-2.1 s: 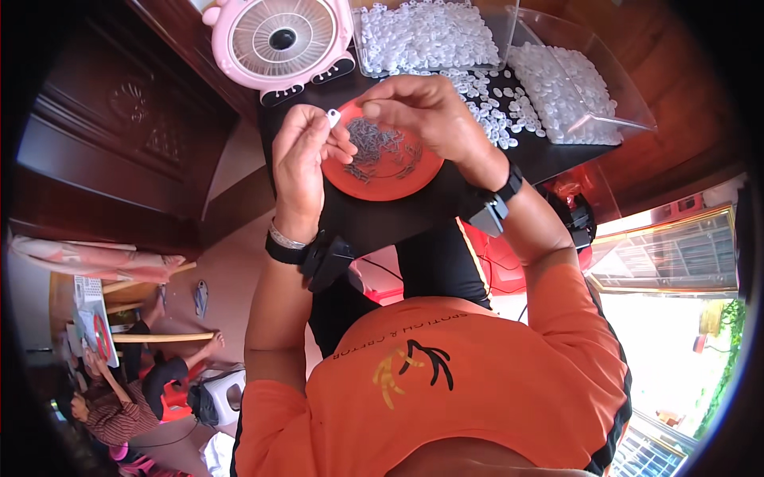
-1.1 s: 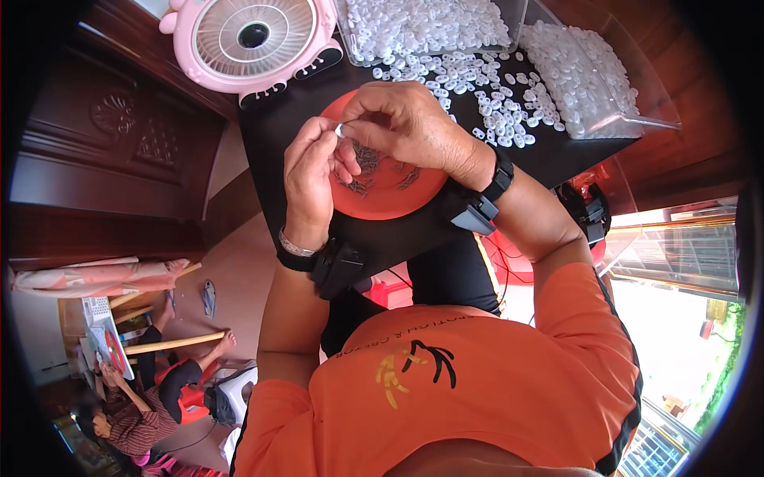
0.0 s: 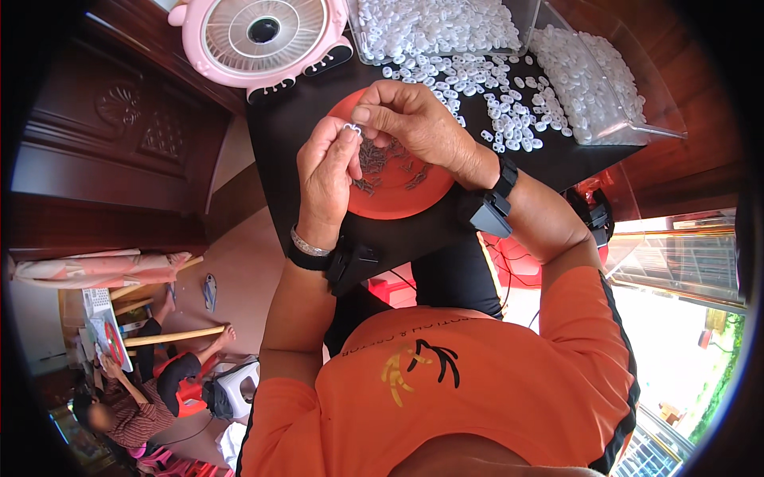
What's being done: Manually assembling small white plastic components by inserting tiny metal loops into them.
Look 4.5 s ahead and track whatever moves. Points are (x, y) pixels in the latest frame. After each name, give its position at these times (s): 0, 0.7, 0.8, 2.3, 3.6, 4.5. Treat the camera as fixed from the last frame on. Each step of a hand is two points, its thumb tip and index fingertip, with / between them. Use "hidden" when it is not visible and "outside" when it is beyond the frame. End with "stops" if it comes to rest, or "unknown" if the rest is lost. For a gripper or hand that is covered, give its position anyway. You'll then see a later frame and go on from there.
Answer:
small white plastic piece: hidden hidden hidden hidden (363, 102) (352, 116)
right hand: (355, 114)/(355, 126) (355, 118)/(358, 127) (355, 119)/(360, 127) (442, 77)/(438, 76) (364, 102)/(355, 103) (360, 119)/(358, 115)

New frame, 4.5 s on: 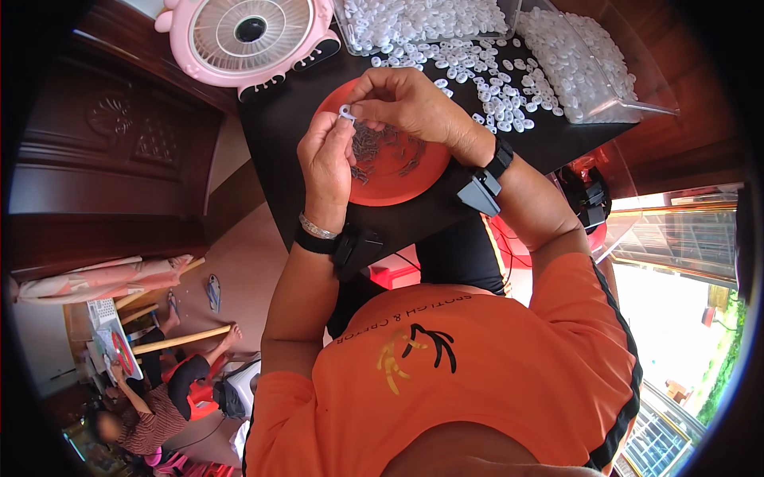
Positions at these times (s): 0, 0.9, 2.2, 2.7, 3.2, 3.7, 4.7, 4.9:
orange plate of metal pins: (384, 143) (384, 143) (384, 143) (382, 142) (377, 173) stops
small white plastic piece: hidden hidden hidden hidden hidden (360, 213) (344, 241) (346, 240)
left hand: (344, 116)/(351, 131) (338, 116)/(352, 124) (336, 176)/(359, 180) (381, 216)/(380, 203) (363, 242)/(362, 234) (366, 221)/(375, 219) (341, 241)/(348, 255) (342, 241)/(350, 254)
right hand: (354, 113)/(352, 108) (351, 140)/(342, 114) (603, 2)/outside (459, 93)/(458, 88) (453, 105)/(455, 94) (376, 218)/(371, 210) (381, 147)/(385, 136) (384, 151)/(387, 141)

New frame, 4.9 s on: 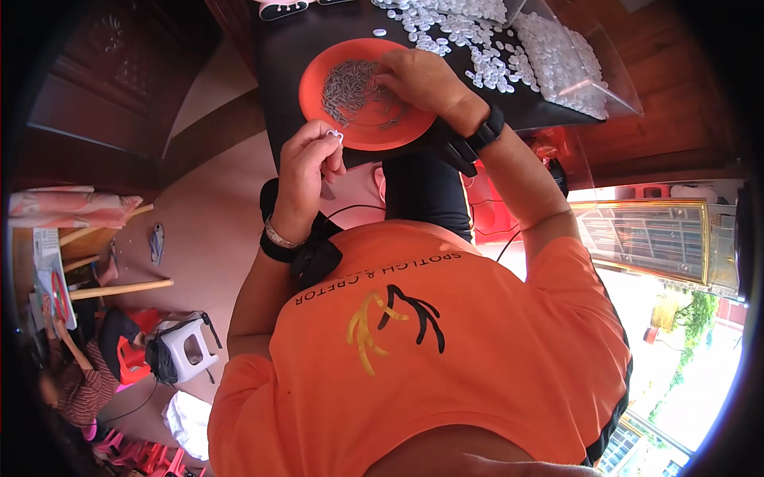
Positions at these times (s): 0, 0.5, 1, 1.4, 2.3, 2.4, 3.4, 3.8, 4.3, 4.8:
small white plastic piece: (335, 136) (334, 139) (342, 137) (349, 136) (360, 144) (361, 147) (361, 152) (361, 154) (361, 156) (354, 151)
tiny metal pin: hidden hidden hidden (357, 123) (361, 139) (360, 141) (360, 144) (361, 149) (363, 150) (356, 142)
right hand: (379, 81)/(382, 75) (369, 101)/(368, 95) (378, 89)/(383, 89) (370, 124)/(364, 120) (366, 136)/(368, 142) (369, 138)/(371, 146) (368, 138)/(371, 146) (368, 148)/(371, 150) (378, 144)/(378, 138) (411, 35)/(412, 31)

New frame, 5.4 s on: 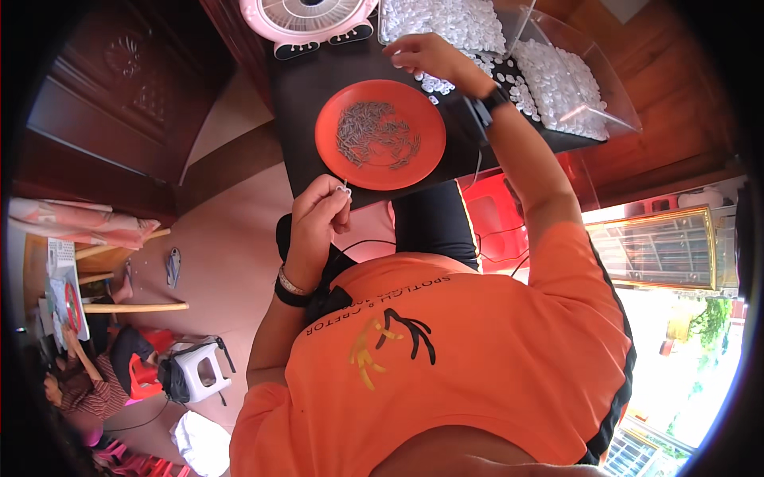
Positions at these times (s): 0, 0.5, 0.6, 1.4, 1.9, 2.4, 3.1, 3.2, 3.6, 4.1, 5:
small white plastic piece: (344, 191) (364, 167) (361, 168) (351, 171) (358, 174) (358, 173) (364, 179) (365, 179) (364, 177) (372, 177) (369, 190)
small white plastic piece: (395, 57) (366, 153) (366, 154) (374, 176) (377, 158) (381, 151) (380, 162) (380, 162) (376, 168) (382, 172) (380, 186)
tiny metal pin: (345, 184) hidden hidden hidden hidden (358, 165) (365, 172) (365, 172) hidden hidden hidden
left hand: (339, 190)/(344, 203) (356, 165)/(370, 172) (354, 167)/(368, 175) (341, 169)/(351, 180) (347, 172)/(361, 182) (351, 171)/(357, 185) (360, 178)/(361, 191) (360, 178)/(362, 192) (361, 173)/(364, 190) (361, 170)/(372, 180) (354, 177)/(369, 196)
right hand: (394, 62)/(389, 59) (375, 152)/(367, 148) (374, 153)/(365, 150) (374, 180)/(362, 176) (375, 154)/(368, 155) (381, 153)/(376, 149) (380, 163)/(375, 158) (379, 165)/(375, 159) (374, 177)/(372, 168) (372, 190)/(369, 166) (369, 202)/(367, 182)

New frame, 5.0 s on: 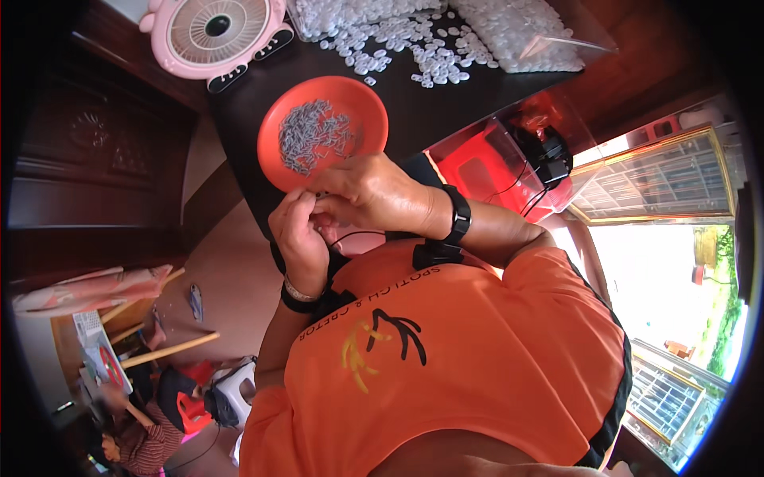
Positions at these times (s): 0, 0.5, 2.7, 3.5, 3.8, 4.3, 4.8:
small white plastic piece: hidden hidden (304, 199) (301, 189) (303, 187) (307, 191) (304, 182)
left hand: (303, 189)/(324, 202) (294, 187)/(319, 189) (298, 197)/(310, 205) (296, 188)/(308, 199) (298, 188)/(310, 198) (304, 191)/(310, 208) (301, 181)/(310, 192)
right hand: (323, 210)/(315, 190) outside (325, 145)/(325, 142) (321, 135)/(316, 137) (304, 172)/(312, 177) (309, 182)/(319, 184) (301, 166)/(311, 177)

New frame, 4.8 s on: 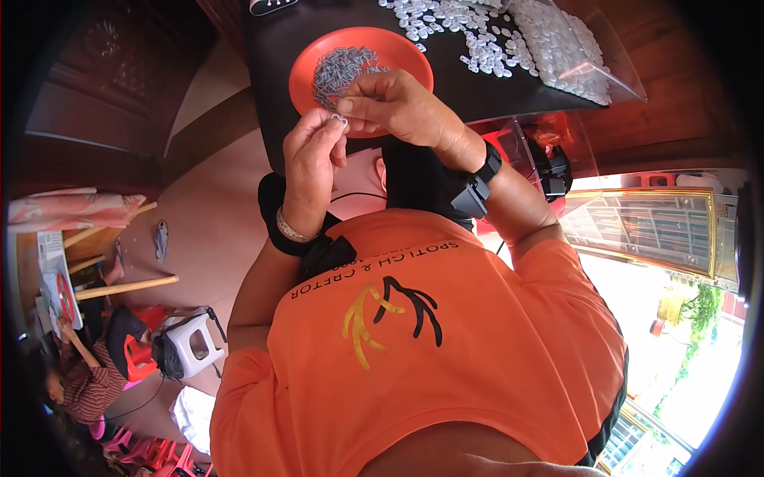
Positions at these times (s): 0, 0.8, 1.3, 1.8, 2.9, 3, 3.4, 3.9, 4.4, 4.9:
small white plastic piece: (339, 120) (339, 123) (336, 120) (333, 118) (328, 113) (331, 105) (324, 101) (322, 104) (330, 111) (333, 118)
small white plastic piece: hidden hidden hidden hidden (406, 19) (385, 38) (340, 100) (340, 110) (341, 94) (341, 100)
tiny metal pin: (338, 113) (339, 119) (337, 114) (336, 110) (328, 104) (332, 96) (325, 92) (329, 99) (333, 104) (335, 111)
left hand: (337, 118)/(342, 133) (337, 120)/(345, 135) (345, 119)/(354, 132) (325, 114)/(337, 127) (319, 111)/(334, 122) (323, 103)/(335, 115) (316, 100)/(326, 110) (309, 104)/(322, 113) (325, 111)/(329, 124) (327, 116)/(331, 130)
right hand: (343, 102)/(347, 117) (348, 122)/(348, 120) (355, 125)/(355, 116) (411, 16)/(410, 11) (410, 18)/(403, 15) (397, 34)/(388, 29) (350, 99)/(340, 89) (349, 113)/(337, 106) (353, 91)/(342, 84) (349, 99)/(341, 94)

